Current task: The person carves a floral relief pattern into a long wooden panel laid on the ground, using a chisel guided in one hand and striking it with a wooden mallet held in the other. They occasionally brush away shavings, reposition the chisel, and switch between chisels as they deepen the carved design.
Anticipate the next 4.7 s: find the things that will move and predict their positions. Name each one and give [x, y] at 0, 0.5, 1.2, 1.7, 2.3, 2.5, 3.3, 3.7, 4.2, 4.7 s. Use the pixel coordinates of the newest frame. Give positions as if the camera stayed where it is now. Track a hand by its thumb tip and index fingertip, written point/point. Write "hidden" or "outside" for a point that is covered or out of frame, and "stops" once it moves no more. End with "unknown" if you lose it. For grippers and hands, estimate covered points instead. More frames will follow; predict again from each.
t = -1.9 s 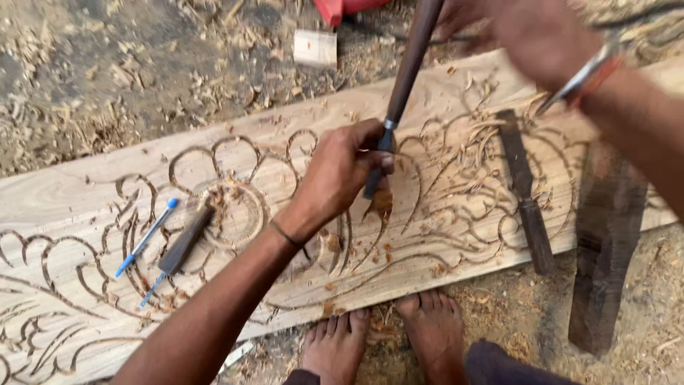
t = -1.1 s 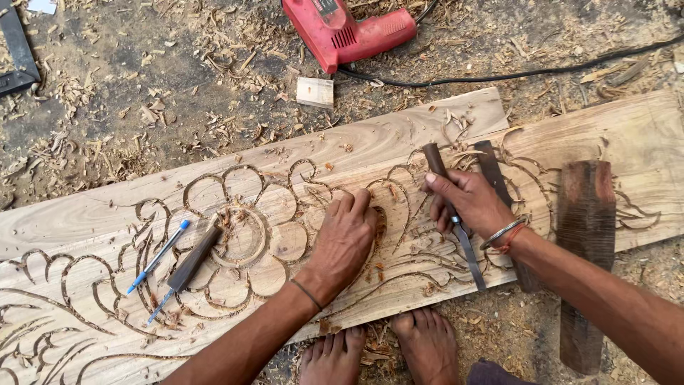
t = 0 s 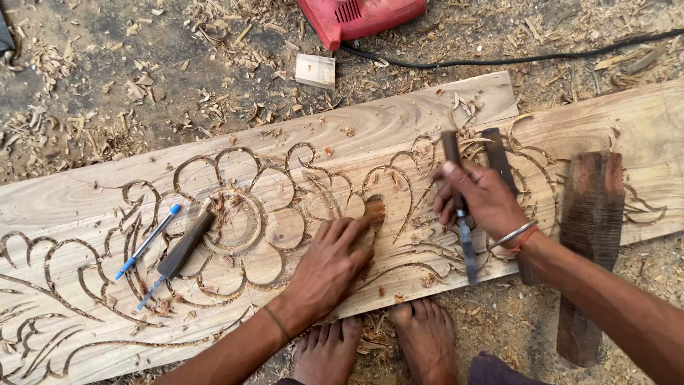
long narrow chisel with brown handle: [460, 205] [449, 154] [438, 182] stops
small thin chisel with dark handle: [177, 257] [177, 257] [247, 172] [383, 167] [412, 174] [415, 176] [400, 176] [390, 169] [394, 168] [408, 173]
left hand: [365, 257]/[368, 240] [351, 205]/[353, 191] [282, 183]/[267, 163] [401, 149]/[405, 119] [429, 185]/[429, 165] [433, 188]/[431, 173] [415, 171]/[422, 170] [410, 172]/[409, 153] [408, 176]/[399, 138] [419, 184]/[413, 152]
right hand: [451, 162]/[435, 179] [460, 117]/[456, 122] [473, 136]/[471, 148] [432, 162]/[426, 167] [423, 34]/[401, 66] [381, 57]/[367, 110] [452, 44]/[408, 90] [443, 36]/[405, 70] [446, 32]/[409, 67] [372, 34]/[357, 95]

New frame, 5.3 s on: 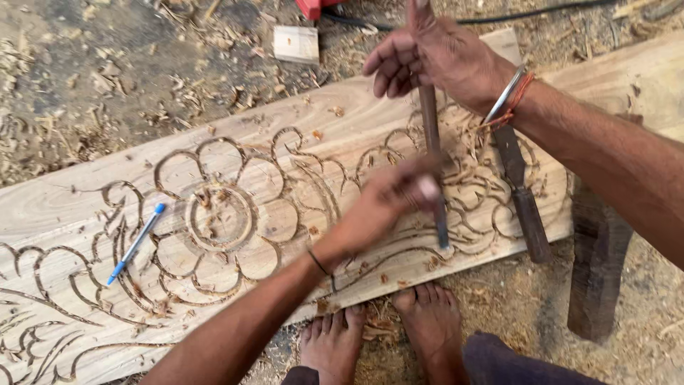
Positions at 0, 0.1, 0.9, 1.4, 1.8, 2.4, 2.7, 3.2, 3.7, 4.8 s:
long narrow chisel with brown handle: [434, 152] [434, 152] [434, 152] [434, 152] [434, 152] [434, 152] [434, 152] [434, 152] [434, 152] [477, 138]
small thin chisel with dark handle: [411, 180] [394, 141] [394, 153] [416, 167] [417, 164] [407, 161] [413, 167] [426, 177] [378, 162] [304, 157]
left hand: [437, 186]/[450, 163] [405, 152]/[415, 126] [405, 161]/[411, 136] [432, 194]/[423, 145] [431, 186]/[424, 143] [419, 174]/[416, 132] [427, 185]/[423, 144] [438, 196]/[434, 155] [381, 162]/[391, 140] [330, 180]/[318, 142]
right hand: [425, 14]/[375, 76] [430, 12]/[381, 68] [415, 19]/[371, 68] outside/[386, 53] outside/[392, 38] [475, 15]/[405, 56] [463, 22]/[398, 69] [432, 60]/[388, 115] [488, 29]/[413, 87] [469, 133]/[470, 89]

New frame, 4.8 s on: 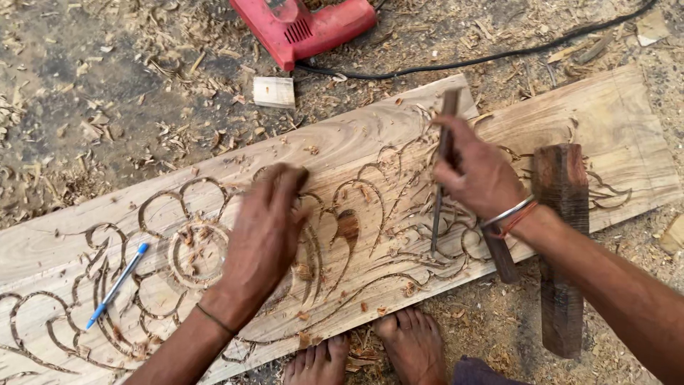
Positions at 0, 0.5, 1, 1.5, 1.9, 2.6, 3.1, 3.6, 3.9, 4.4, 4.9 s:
long narrow chisel with brown handle: [442, 169] [478, 144] [472, 139] [470, 144] [504, 162] [637, 325] [577, 291] [581, 249] [667, 227] [493, 208] [477, 226]
small thin chisel with dark handle: [284, 192] [268, 207] stops
wide flat dark chisel: [495, 241] [495, 241] [495, 241] [495, 241] [495, 241] [495, 241] [495, 241] [495, 241] [495, 241] [475, 224] [455, 206]
dark wooden block mallet: [561, 246] [561, 246] [561, 246] [561, 246] [561, 246] [561, 246] [561, 246] [561, 246] [561, 246] [561, 246] [540, 240]
left hand: [312, 213]/[300, 177] [415, 317]/[434, 291] [446, 343]/[470, 311] [456, 318]/[467, 278] [453, 265]/[440, 193] [428, 343]/[451, 300] [314, 353]/[331, 303] [372, 365]/[374, 306] [369, 323]/[367, 277] [451, 238]/[451, 215] [432, 218]/[454, 211]
right hand: [440, 164]/[438, 124] [481, 124]/[482, 81] [465, 118]/[470, 67] [461, 124]/[469, 79] [497, 139]/[502, 107] [629, 273]/[618, 240] [570, 277]/[555, 244] [538, 221]/[521, 191] [567, 173]/[531, 153] [448, 210]/[455, 184] [497, 242]/[551, 190]

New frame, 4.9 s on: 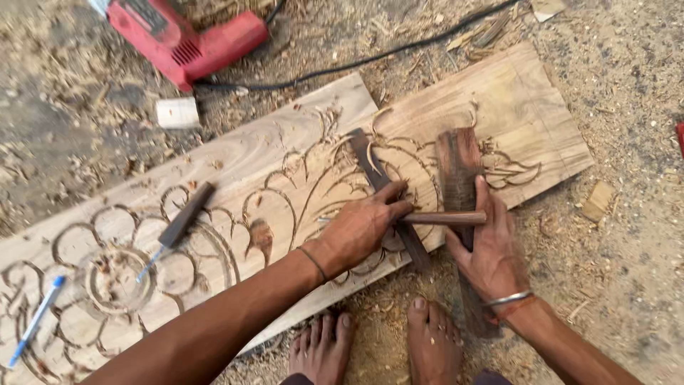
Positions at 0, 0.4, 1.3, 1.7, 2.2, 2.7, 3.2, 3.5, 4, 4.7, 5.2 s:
long narrow chisel with brown handle: [406, 218] [210, 191] [365, 177] [366, 157] [383, 155] [373, 153] [373, 151] [377, 147] [382, 145] [380, 153] [383, 156]
wide flat dark chisel: [389, 201] [248, 181] [135, 241] stops
dark wooden block mallet: [467, 225] [535, 196] [542, 187] [548, 188] [552, 187] [547, 185] [586, 54] [554, 52] [472, 56] [500, 55] [522, 55]
left hand: [379, 215]/[399, 205] [327, 281]/[330, 254] [362, 195]/[369, 192] [361, 169]/[369, 170] [391, 187]/[392, 184] [383, 185]/[381, 183] [380, 180]/[380, 175] [384, 178]/[380, 177] [386, 179]/[381, 177] [386, 182]/[381, 181] [386, 187]/[384, 179]
right hand: [445, 231]/[486, 173] [504, 200]/[563, 148] [521, 193]/[573, 149] [531, 199]/[585, 153] [537, 204]/[589, 162] [527, 207]/[570, 160] [419, 337]/[429, 332] [419, 325]/[431, 325] [420, 323]/[430, 328] [418, 321]/[430, 324] [416, 322]/[425, 322]

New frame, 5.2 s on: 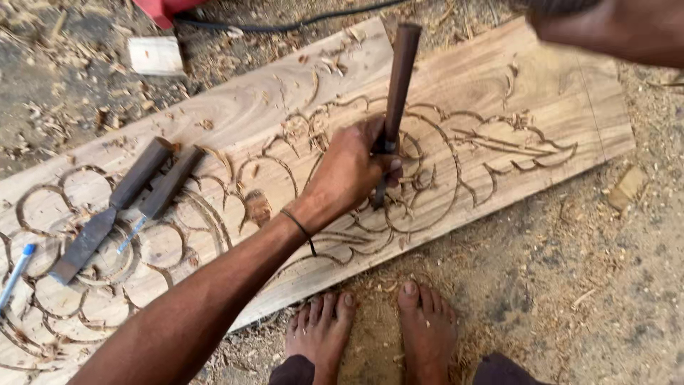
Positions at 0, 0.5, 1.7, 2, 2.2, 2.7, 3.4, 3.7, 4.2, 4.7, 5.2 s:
long narrow chisel with brown handle: [393, 120] [364, 112] [405, 119] [407, 123] [406, 120] [410, 105] [422, 112] [432, 116] [435, 123] [410, 119] [420, 123]
dark wooden block mallet: [566, 6] [568, 17] [568, 49] [574, 51] [567, 53] [552, 32] [649, 99] [642, 94] [644, 74] [605, 87] [561, 75]
left hand: [394, 155]/[393, 146] [373, 146]/[378, 141] [405, 148]/[410, 152] [402, 148]/[408, 152] [403, 154]/[406, 155] [403, 147]/[403, 146] [413, 142]/[411, 144] [417, 146]/[418, 151] [415, 158]/[413, 159] [403, 151]/[399, 158] [406, 150]/[407, 158]
right hand: [409, 289]/[417, 288] [408, 289]/[418, 288] [400, 291]/[416, 290] [401, 290]/[414, 290] [398, 290]/[415, 287] [403, 287]/[412, 286] [400, 288]/[412, 288] [396, 291]/[411, 286] [398, 287]/[409, 285] [391, 293]/[406, 290] [390, 296]/[404, 291]

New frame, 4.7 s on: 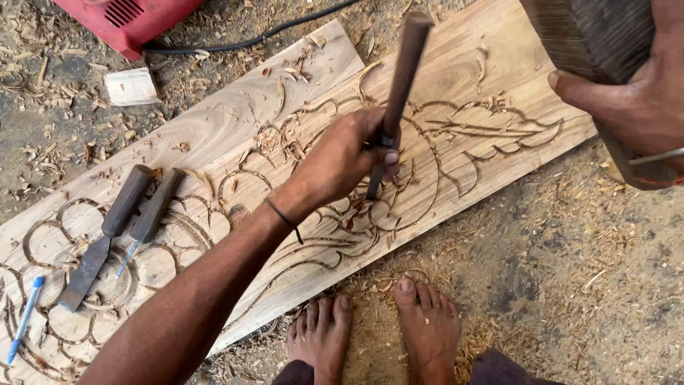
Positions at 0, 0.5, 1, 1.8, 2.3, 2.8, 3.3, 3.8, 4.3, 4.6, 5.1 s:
long narrow chisel with brown handle: [393, 115] [404, 118] [395, 114] [407, 127] [411, 138] [408, 138] [406, 140] [321, 127] [406, 128] stops
dark wooden block mallet: [604, 53] [556, 48] [589, 26] [623, 70] [613, 38] [556, 34] [588, 19] [551, 56] [581, 52] [618, 34] [623, 16]
left hand: [391, 148]/[387, 156] [394, 147]/[396, 155] [391, 149]/[390, 148] [398, 161]/[396, 159] [400, 171]/[396, 168] [398, 171]/[393, 167] [400, 170]/[395, 170] [346, 174]/[349, 170] [397, 157]/[396, 159] [402, 157]/[398, 162] [396, 165]/[396, 166]

